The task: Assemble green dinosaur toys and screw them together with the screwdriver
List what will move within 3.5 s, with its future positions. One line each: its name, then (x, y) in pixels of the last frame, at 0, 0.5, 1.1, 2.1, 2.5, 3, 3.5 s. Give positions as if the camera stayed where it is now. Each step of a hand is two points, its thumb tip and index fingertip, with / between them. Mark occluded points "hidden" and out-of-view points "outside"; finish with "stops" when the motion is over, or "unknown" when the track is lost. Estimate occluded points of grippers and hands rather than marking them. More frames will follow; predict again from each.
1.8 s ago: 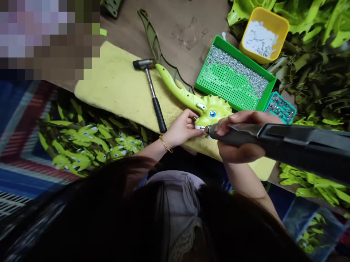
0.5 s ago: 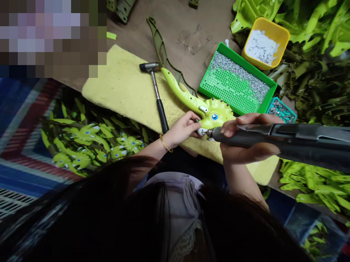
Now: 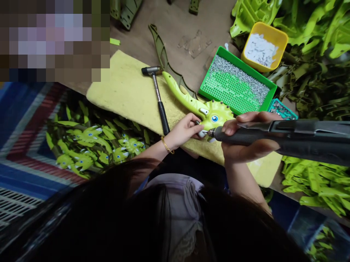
grey electric screwdriver: (289, 138) (290, 149) (291, 97) (289, 84) (288, 80) (305, 87) (286, 114)
assembled green dinosaur toy: (211, 115) (214, 116) (215, 117) (217, 120) (221, 122) (223, 121) (206, 114)
left hand: (205, 126)/(200, 123) (212, 128)/(202, 126) (198, 101)/(188, 98) (203, 108)/(193, 105) (204, 109)/(195, 106) (202, 105)/(195, 106) (203, 106)/(196, 104)
right hand: (268, 147)/(261, 115) (257, 136)/(266, 109) (266, 78)/(270, 76) unknown

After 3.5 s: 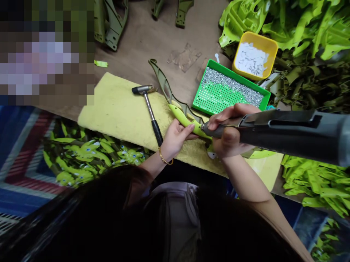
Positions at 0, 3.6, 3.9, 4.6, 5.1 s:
grey electric screwdriver: (282, 132) (346, 110) stops
assembled green dinosaur toy: (201, 131) (217, 142) (197, 152) (150, 145) (152, 139)
left hand: (197, 124)/(191, 120) (202, 139)/(206, 129) (175, 150)/(185, 142) (150, 179)/(143, 168) (149, 170)/(154, 161)
right hand: (219, 135)/(229, 105) (264, 48)/(255, 56) unknown

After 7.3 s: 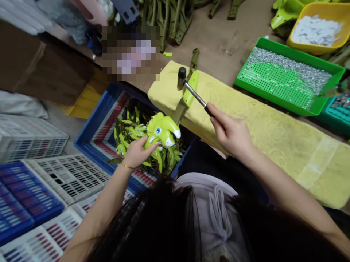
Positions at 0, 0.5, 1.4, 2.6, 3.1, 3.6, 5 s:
assembled green dinosaur toy: (161, 130) (174, 124) (130, 146) hidden hidden hidden hidden
small black-handled hammer: (197, 97) (206, 92) (224, 115) (201, 98) stops
left hand: (158, 143)/(147, 148) (171, 139)/(163, 142) (141, 151)/(139, 154) unknown
right hand: (213, 121)/(207, 106) (214, 140)/(203, 124) (227, 132)/(235, 118) (261, 169)/(257, 162) (263, 207)/(266, 209) (326, 240)/(330, 238) (338, 108)/(329, 106)

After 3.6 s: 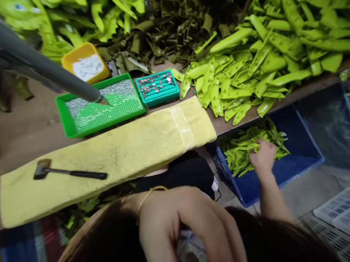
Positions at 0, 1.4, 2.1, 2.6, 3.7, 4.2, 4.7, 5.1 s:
small black-handled hammer: (69, 172) (69, 172) (69, 172) (69, 172) (28, 183) (44, 190) stops
hollow green dinosaur shell half: hidden (130, 132) (132, 134) (129, 139) (131, 145) (132, 145) (133, 143) (139, 142)
dark olive curved plastic limb: hidden hidden hidden hidden hidden hidden (21, 141) (86, 154)
small LED battery module: hidden hidden (129, 121) (139, 131) (146, 148) (154, 154) (152, 152) (151, 151)
right hand: (251, 151)/(252, 146) (138, 100)/(140, 99) (124, 121)/(128, 123) (146, 136)/(134, 131) (139, 148)/(145, 145) (137, 148)/(144, 141) (137, 146)/(141, 142) (147, 143)/(146, 139)

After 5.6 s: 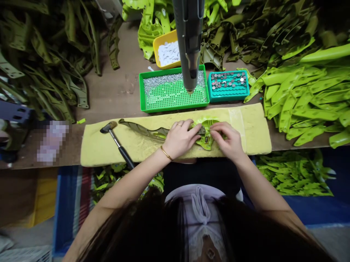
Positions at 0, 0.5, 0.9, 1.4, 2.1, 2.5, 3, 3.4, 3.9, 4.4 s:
hollow green dinosaur shell half: (205, 132) (201, 132) (197, 131) (197, 131) (208, 126) (208, 127) (208, 127) (210, 127) stops
dark olive curved plastic limb: (156, 133) (157, 131) (164, 132) (165, 136) (163, 137) (161, 136) stops
left hand: (199, 136)/(200, 125) (196, 135)/(200, 125) (152, 138)/(145, 135) (158, 131)/(142, 121) (201, 137)/(201, 135) (201, 140)/(201, 134) (202, 145)/(205, 140) (207, 138)/(204, 141) (208, 138)/(205, 140) (210, 136)/(204, 139)
right hand: (210, 132)/(209, 132) (208, 129)/(202, 127) (198, 146)/(200, 129) (198, 150)/(199, 127) (204, 138)/(202, 136) (207, 138)/(206, 137) (207, 142)/(207, 138) (216, 138)/(215, 135) (213, 146)/(212, 143) (211, 143)/(214, 144)

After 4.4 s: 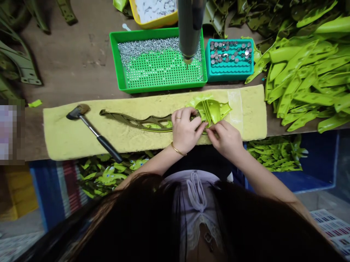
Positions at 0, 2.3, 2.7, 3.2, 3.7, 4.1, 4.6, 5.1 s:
hollow green dinosaur shell half: (208, 114) (197, 118) (197, 118) (197, 118) (197, 118) (199, 116) (201, 116) (230, 105)
dark olive curved plastic limb: (149, 122) (136, 116) (136, 116) (136, 116) (136, 116) (105, 101) (93, 119) (96, 131)
green dinosaur shell half with blue eye: hidden (128, 135) (181, 121) (193, 110) (191, 110) (192, 109) (196, 108) (225, 98)
right hand: (207, 130)/(210, 132) (168, 151)/(169, 115) (204, 132)/(202, 104) (212, 119)/(207, 95) (211, 119)/(204, 95) (221, 106)/(218, 99) (227, 106)/(222, 98) (187, 121)/(180, 105)

